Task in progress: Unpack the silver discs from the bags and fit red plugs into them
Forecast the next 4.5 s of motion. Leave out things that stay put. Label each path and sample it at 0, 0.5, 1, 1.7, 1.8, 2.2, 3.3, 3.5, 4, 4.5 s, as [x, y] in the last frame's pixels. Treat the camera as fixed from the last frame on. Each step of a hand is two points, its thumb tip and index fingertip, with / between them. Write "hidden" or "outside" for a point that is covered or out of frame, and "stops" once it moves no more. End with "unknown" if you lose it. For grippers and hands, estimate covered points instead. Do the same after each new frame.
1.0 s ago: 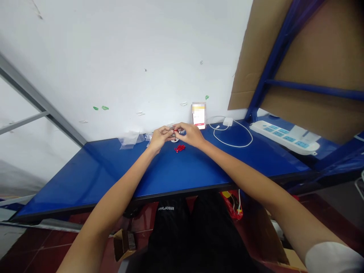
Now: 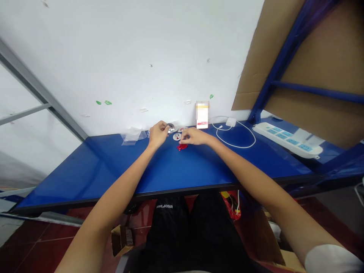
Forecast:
silver metal disc: [170, 128] [171, 130] [178, 132] [180, 129] [181, 129] [197, 132] [198, 136] stops
left hand: [170, 127]/[169, 128] [173, 128]/[171, 129] [178, 130]/[178, 129] [182, 136]/[182, 128] [182, 136]/[182, 129] [200, 137]/[198, 133] [197, 136]/[195, 129] [179, 137]/[181, 135] [179, 147]/[182, 145] [179, 147]/[181, 145]
right hand: [180, 144]/[182, 145] [180, 141]/[182, 141] [181, 131]/[181, 131] [184, 127]/[179, 127] [185, 127]/[178, 126] [204, 120]/[195, 120] [199, 122]/[191, 121] [195, 132]/[187, 131] [185, 144]/[183, 145] [185, 144]/[183, 145]

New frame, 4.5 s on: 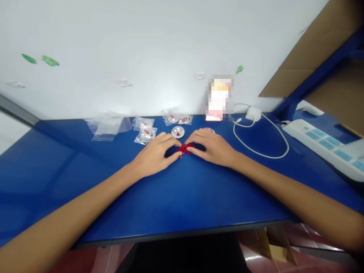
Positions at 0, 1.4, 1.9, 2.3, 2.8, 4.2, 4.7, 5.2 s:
silver metal disc: [178, 131] [176, 129] [184, 141] [200, 127] [207, 130] [207, 132] [210, 132] [210, 132]
red plastic plug: [178, 133] [181, 130] [191, 138] [178, 132] [179, 134] [147, 116] hidden hidden
left hand: [181, 151]/[183, 147] [174, 129]/[176, 132] [186, 140]/[186, 143] [176, 132]/[175, 136] [176, 135]/[175, 138] [141, 120]/[143, 119] [169, 138]/[172, 139] [143, 130]/[151, 124]
right hand: [190, 148]/[185, 147] [196, 138]/[187, 135] [185, 151]/[181, 128] [198, 137]/[196, 120] [207, 136]/[206, 127] [208, 129]/[205, 123] [204, 134]/[198, 128] [208, 130]/[203, 125]

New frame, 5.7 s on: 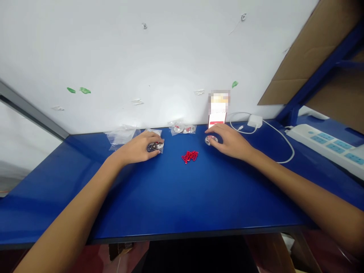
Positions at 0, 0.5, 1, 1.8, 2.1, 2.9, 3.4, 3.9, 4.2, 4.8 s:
clear plastic bag: [156, 146] [161, 138] [179, 144] [186, 148] [187, 151] [195, 138] [198, 128] [202, 131] [192, 124] [117, 136]
silver metal disc: [156, 146] [162, 138] [182, 145] [186, 148] [188, 144] [187, 146] [179, 139] [171, 139] [174, 143] [169, 147]
left hand: [160, 154]/[166, 144] [161, 132]/[166, 136] [184, 144]/[186, 140] [189, 152]/[191, 144] [191, 159]/[191, 143] [187, 149]/[192, 144] [179, 141]/[181, 139] [177, 141]/[173, 142] [178, 145]/[176, 144] [177, 148]/[176, 145]
right hand: [210, 140]/[204, 135] [207, 140]/[201, 137] [192, 147]/[189, 141] [190, 148]/[191, 145] [194, 142]/[198, 144] [206, 128]/[208, 133] [217, 118]/[218, 123] [215, 124]/[220, 125] [203, 116]/[209, 116] [111, 113]/[110, 100]

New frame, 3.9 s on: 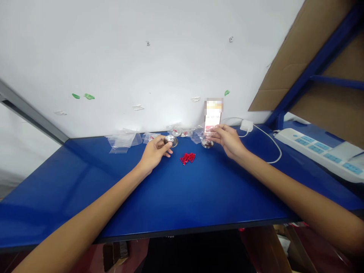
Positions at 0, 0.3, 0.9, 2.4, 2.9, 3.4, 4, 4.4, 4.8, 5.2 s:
clear plastic bag: [199, 134] [190, 127] [119, 139] hidden hidden hidden hidden hidden hidden hidden
silver metal disc: [171, 141] [174, 145] [170, 148] [178, 146] [176, 146] [177, 145] [186, 150] stops
silver metal disc: hidden hidden hidden hidden hidden hidden [189, 152] [188, 149] [189, 152] [197, 153]
left hand: [176, 143]/[172, 144] [177, 147]/[175, 147] [175, 150]/[175, 147] [178, 150]/[177, 146] [179, 149]/[177, 146] [180, 149]/[178, 146] [189, 152]/[182, 149] [186, 149]/[186, 144] [188, 154]/[180, 149] [184, 152]/[185, 150]
right hand: [211, 127]/[215, 129] [199, 120]/[205, 120] [115, 117]/[114, 105] unknown

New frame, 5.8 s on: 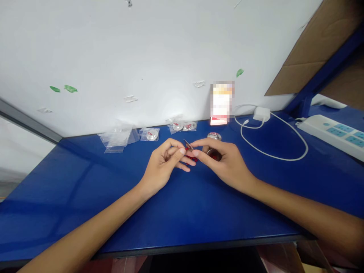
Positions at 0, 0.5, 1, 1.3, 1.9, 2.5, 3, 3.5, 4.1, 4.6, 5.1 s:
silver metal disc: [189, 147] [190, 154] [194, 154] [195, 155] [189, 153] [171, 141] [173, 143] [175, 146] [176, 147] [175, 142] [217, 135]
silver metal disc: [214, 155] [216, 157] [218, 157] [214, 158] [220, 150] [226, 142] [230, 130] [223, 134] [213, 139] [224, 135] [236, 126]
red plastic plug: [188, 150] [190, 155] [194, 154] [196, 157] [194, 152] [199, 141] [213, 132] [197, 145] hidden hidden hidden
red plastic plug: [216, 156] [218, 159] [221, 158] hidden hidden hidden hidden hidden [213, 141] [223, 135] [235, 126]
left hand: [188, 149]/[185, 152] [190, 154]/[188, 156] [190, 155]/[193, 156] [195, 161]/[196, 153] [188, 153]/[191, 147] [171, 140]/[169, 137] [172, 143]/[171, 139] [174, 146]/[174, 142] [176, 146]/[175, 143] [175, 139]/[171, 141] [215, 132]/[221, 134]
right hand: [193, 153]/[190, 148] [194, 158]/[188, 151] [199, 156]/[195, 157] [200, 156]/[199, 157] [199, 157]/[193, 156] [206, 145]/[203, 143] [218, 132]/[217, 134] [200, 148]/[200, 148] [213, 144]/[205, 133] [216, 128]/[212, 128] [229, 115]/[228, 118]

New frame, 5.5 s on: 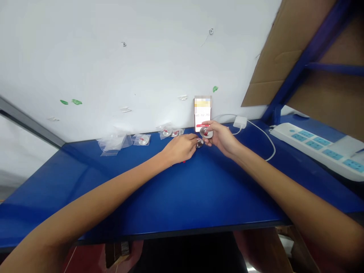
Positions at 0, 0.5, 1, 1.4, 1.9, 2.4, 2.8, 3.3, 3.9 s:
silver metal disc: [206, 133] [187, 150] [180, 151] [180, 149] [177, 148] [193, 133] [197, 141] stops
red plastic plug: [205, 133] [185, 151] [178, 151] [179, 150] [182, 148] [178, 151] hidden hidden hidden
left hand: [197, 144]/[199, 146] [183, 148]/[189, 143] [177, 150]/[182, 151] [176, 150]/[177, 150] [177, 147]/[176, 150] [176, 150]/[176, 153] stops
right hand: [205, 130]/[205, 124] [189, 157]/[181, 144] [180, 162]/[173, 141] [177, 157]/[175, 142] [175, 158]/[174, 144] [188, 134]/[190, 126] [196, 146]/[193, 138] [195, 147]/[196, 136] [196, 145]/[194, 141]

